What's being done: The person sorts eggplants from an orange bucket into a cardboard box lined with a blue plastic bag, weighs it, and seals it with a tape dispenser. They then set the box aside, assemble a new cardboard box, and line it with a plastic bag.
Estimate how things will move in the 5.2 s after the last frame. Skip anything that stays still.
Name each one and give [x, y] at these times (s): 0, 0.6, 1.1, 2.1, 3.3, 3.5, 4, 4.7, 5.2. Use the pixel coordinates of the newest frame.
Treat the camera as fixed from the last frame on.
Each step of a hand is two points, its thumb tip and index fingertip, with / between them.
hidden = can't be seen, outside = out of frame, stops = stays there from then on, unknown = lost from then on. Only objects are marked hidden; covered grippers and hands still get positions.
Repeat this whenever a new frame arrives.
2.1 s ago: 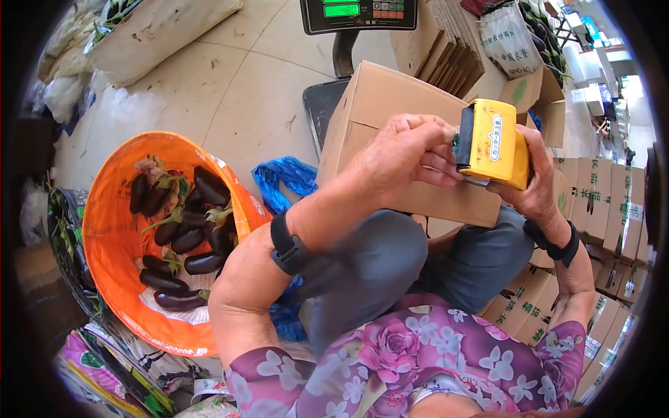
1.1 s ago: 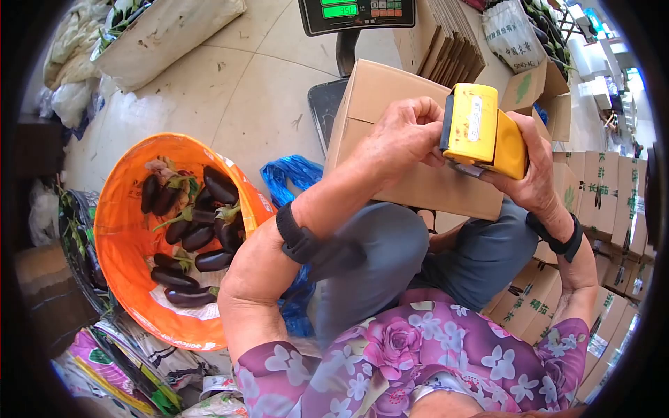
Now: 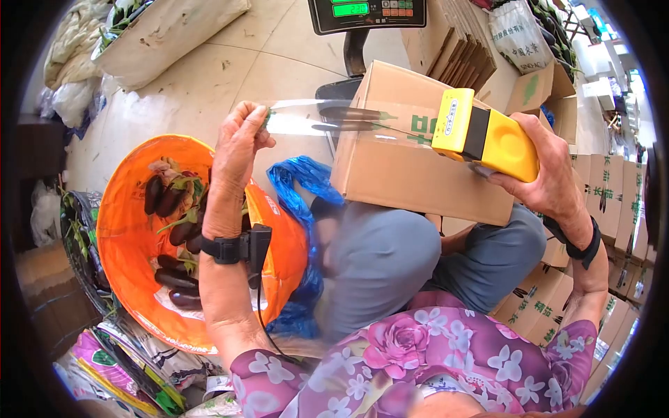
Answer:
yellow tape dispenser: [486, 138] [471, 134] [476, 138] [494, 132] [518, 188] [505, 198] [505, 179] [490, 213] [490, 213]
cardboard box with green print: [418, 146] [415, 146] [396, 150] [439, 148] [460, 153] [456, 154] [444, 153] [430, 153] [396, 146]
left hand: [261, 107]/[265, 113] [341, 127]/[340, 130] [326, 99]/[326, 93] [421, 76]/[402, 51] [413, 67]/[398, 46] [414, 67]/[401, 46] [418, 69]/[394, 53] [418, 66]/[393, 49] [350, 43]/[328, 39]
right hand: [494, 175]/[508, 120] [489, 170]/[496, 118] [488, 174]/[496, 119] [502, 166]/[513, 115] [499, 201]/[519, 178] [490, 211]/[507, 192] [493, 189]/[498, 179] [479, 194]/[479, 195] [453, 174]/[445, 171]

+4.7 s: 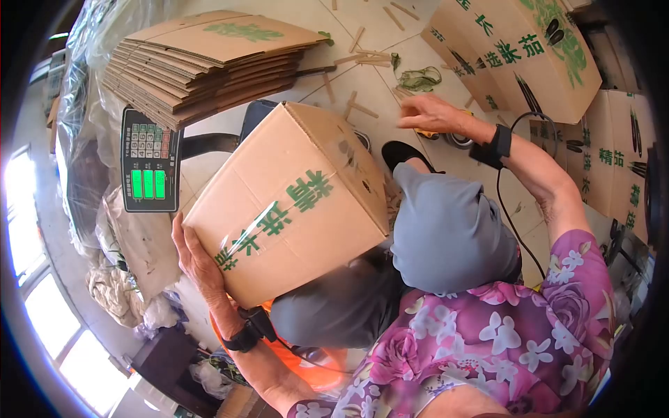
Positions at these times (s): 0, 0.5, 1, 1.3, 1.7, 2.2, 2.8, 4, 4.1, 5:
cardboard box with green print: [287, 201] [274, 215] [280, 233] [268, 220] [285, 226] [301, 205] [313, 195] [321, 182] [319, 179] [291, 258]
blue plastic bag: [286, 235] [286, 235] [286, 235] [286, 235] [286, 235] [286, 235] [286, 235] [286, 235] [283, 221] [201, 306]
left hand: [186, 228]/[180, 214] [173, 247]/[174, 234] [209, 265]/[213, 251] [200, 262]/[195, 234] [232, 250]/[215, 223] [252, 257]/[248, 228] [279, 230]/[270, 233] [263, 235]/[258, 232] [269, 234]/[269, 233] [164, 303]/[171, 296]
right hand: [401, 126]/[409, 119] [348, 154]/[354, 141] [332, 224]/[266, 164] [363, 273]/[345, 274] [302, 161]/[274, 119] [323, 106]/[332, 106] [318, 149]/[320, 132] [313, 146]/[319, 129] [316, 141]/[320, 124] [210, 268]/[183, 237]

